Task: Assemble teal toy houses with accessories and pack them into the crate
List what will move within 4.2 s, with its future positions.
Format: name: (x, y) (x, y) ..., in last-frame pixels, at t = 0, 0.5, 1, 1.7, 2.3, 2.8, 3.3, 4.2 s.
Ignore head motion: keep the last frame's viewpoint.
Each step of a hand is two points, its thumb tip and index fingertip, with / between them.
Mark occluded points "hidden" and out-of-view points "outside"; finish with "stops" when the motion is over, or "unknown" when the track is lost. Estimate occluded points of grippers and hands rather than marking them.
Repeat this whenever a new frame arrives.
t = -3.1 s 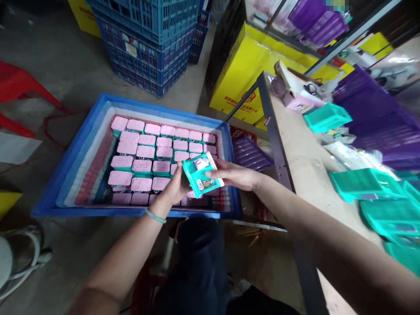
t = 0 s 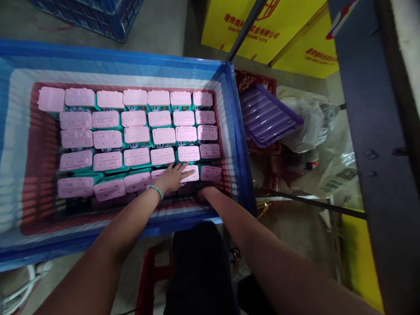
teal toy house with pink lid: (211, 173) (210, 175) (207, 175) (185, 192) (185, 190) (205, 183) (208, 171) (211, 172)
left hand: (181, 183)/(195, 171) (182, 188)/(194, 169) (180, 181)/(185, 164) stops

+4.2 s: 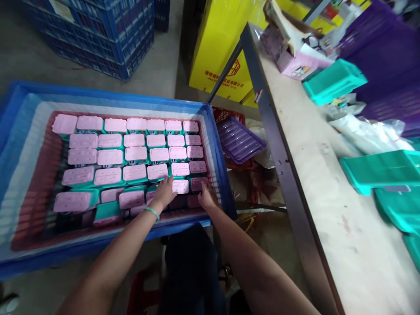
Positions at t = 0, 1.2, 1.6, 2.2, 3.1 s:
large blue crate with striped liner: (118, 171) (127, 170) (130, 170) (132, 166) (130, 165)
left hand: (174, 193)/(173, 177) (120, 228)/(122, 230) (119, 227)/(122, 227) (123, 228)/(123, 230) (130, 227)/(126, 225)
right hand: (202, 193)/(201, 181) (206, 209)/(212, 198) (210, 206)/(212, 196) unknown

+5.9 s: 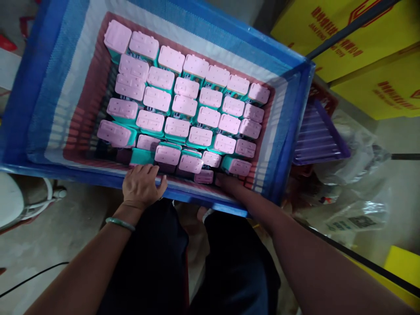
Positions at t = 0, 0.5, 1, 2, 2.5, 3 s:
teal toy house with pink lid: (190, 164) (190, 164) (190, 164) (190, 164) (190, 164) (199, 161)

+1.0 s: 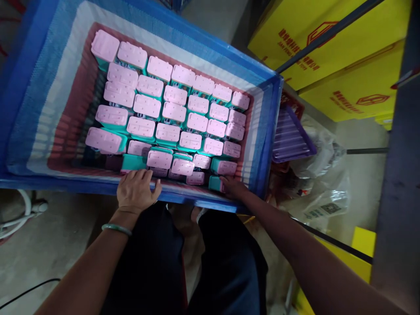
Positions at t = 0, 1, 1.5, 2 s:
right hand: (226, 193)/(219, 178) (220, 187)/(213, 179) (194, 181)/(193, 172) (192, 167)/(191, 167)

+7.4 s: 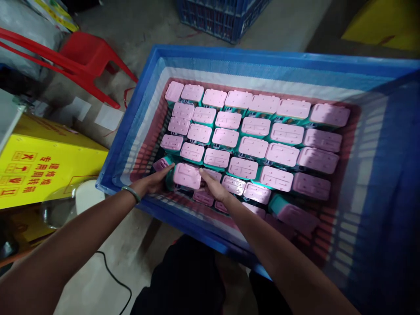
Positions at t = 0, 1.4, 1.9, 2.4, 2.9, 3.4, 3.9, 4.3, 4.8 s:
teal toy house with pink lid: (186, 177) (180, 188) (180, 185) (173, 177) (197, 182) (193, 187) hidden hidden hidden
teal toy house with pink lid: (163, 164) (168, 176) (167, 179) (166, 182) (164, 186) (170, 181) (150, 159) (152, 158) (161, 166)
left hand: (177, 165)/(182, 178) (172, 185)/(163, 167) unknown
right hand: (197, 172)/(191, 171) (179, 198)/(184, 178) (182, 196)/(185, 174) (179, 195)/(181, 157) (192, 184)/(199, 170) (191, 188)/(196, 180) unknown

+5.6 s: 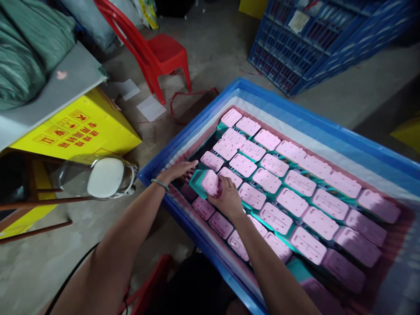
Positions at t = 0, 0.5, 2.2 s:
teal toy house with pink lid: (205, 183) (190, 185) hidden
left hand: (200, 163)/(197, 169) (170, 171)/(164, 163) (168, 167)/(161, 159)
right hand: (209, 195)/(216, 176) (186, 188)/(191, 183) (190, 183)/(185, 176)

